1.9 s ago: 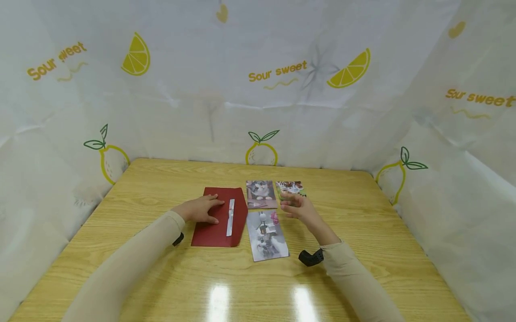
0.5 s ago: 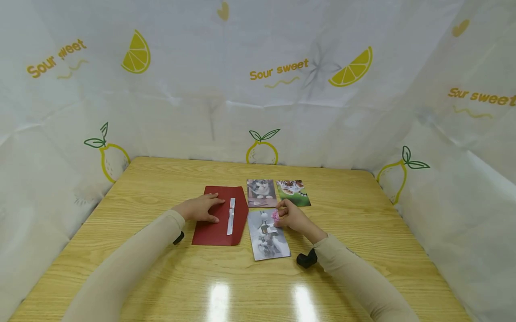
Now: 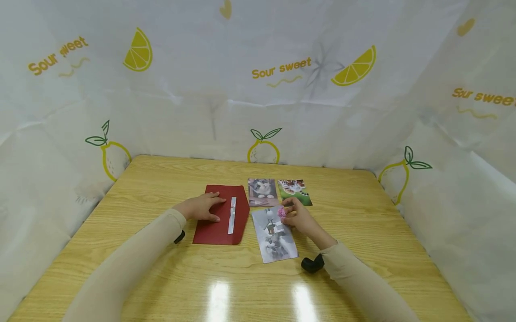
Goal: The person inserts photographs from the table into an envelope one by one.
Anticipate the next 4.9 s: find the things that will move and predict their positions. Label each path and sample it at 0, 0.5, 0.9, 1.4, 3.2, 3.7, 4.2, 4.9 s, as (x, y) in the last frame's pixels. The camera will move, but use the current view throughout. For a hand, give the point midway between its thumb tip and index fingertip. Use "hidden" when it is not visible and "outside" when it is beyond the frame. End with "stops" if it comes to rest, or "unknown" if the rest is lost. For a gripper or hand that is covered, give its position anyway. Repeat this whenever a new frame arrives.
large grey-white photograph: (274, 234) (275, 222) (260, 215) (255, 210) (248, 214) (246, 216) stops
right hand: (288, 213) (294, 201) (285, 198) (278, 195) (271, 196) (268, 198) (268, 203) (266, 202)

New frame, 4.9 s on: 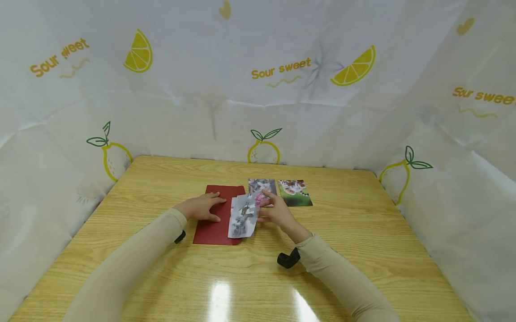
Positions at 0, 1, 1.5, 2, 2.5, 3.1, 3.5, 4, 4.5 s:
right hand: (266, 202) (260, 202) (258, 203) (254, 202) (253, 203) (250, 205) (248, 204) (247, 205) (243, 206)

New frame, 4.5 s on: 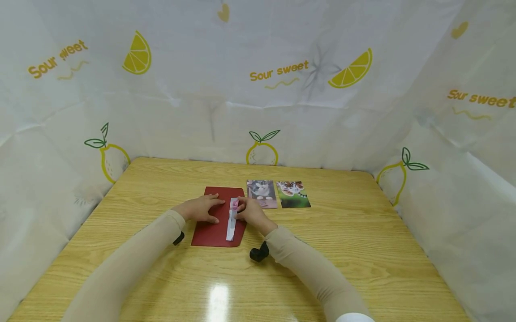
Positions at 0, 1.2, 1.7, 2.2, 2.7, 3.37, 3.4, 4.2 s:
right hand: (241, 207) (240, 207) (240, 205) (240, 207) (242, 202) (284, 178) (286, 178) (310, 187)

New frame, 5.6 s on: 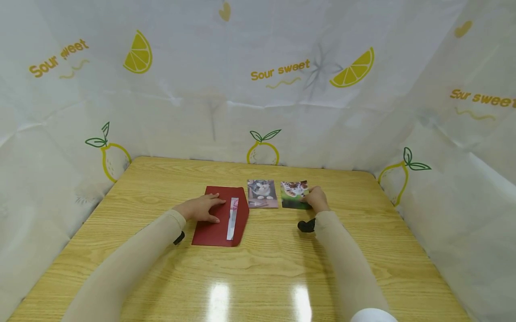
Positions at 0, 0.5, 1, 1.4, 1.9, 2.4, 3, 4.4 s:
green tiger photograph: (295, 194) (299, 193) (295, 185) (286, 182) (275, 185) (258, 197) (251, 205) (246, 213)
right hand: (311, 197) (317, 194) (314, 184) (307, 176) (294, 181) (278, 194) (269, 202) (261, 209)

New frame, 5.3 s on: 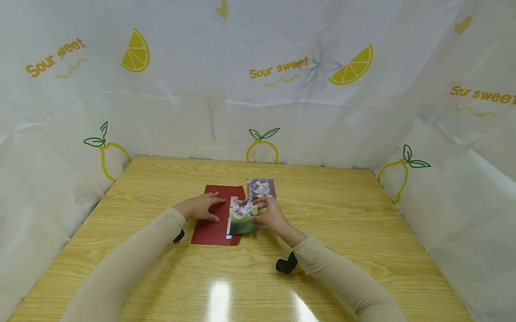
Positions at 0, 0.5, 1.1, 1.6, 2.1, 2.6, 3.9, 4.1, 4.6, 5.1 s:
green tiger photograph: (243, 216) (241, 215) (239, 216) (238, 216) (236, 217) (235, 217) stops
right hand: (257, 211) (253, 210) (250, 208) (248, 208) (246, 208) (244, 208) (239, 210) stops

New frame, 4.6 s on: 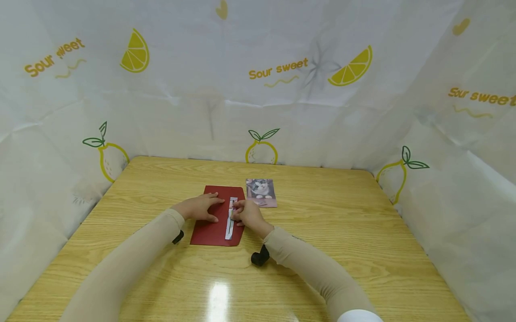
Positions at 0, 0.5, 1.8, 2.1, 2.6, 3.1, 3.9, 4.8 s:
pinkish cat photograph: (260, 192) (260, 192) (260, 192) (260, 192) (260, 192) (261, 192) (258, 192) (275, 190)
right hand: (237, 212) (236, 213) (288, 189) (288, 190) (280, 194) (278, 196) (275, 201) (292, 193)

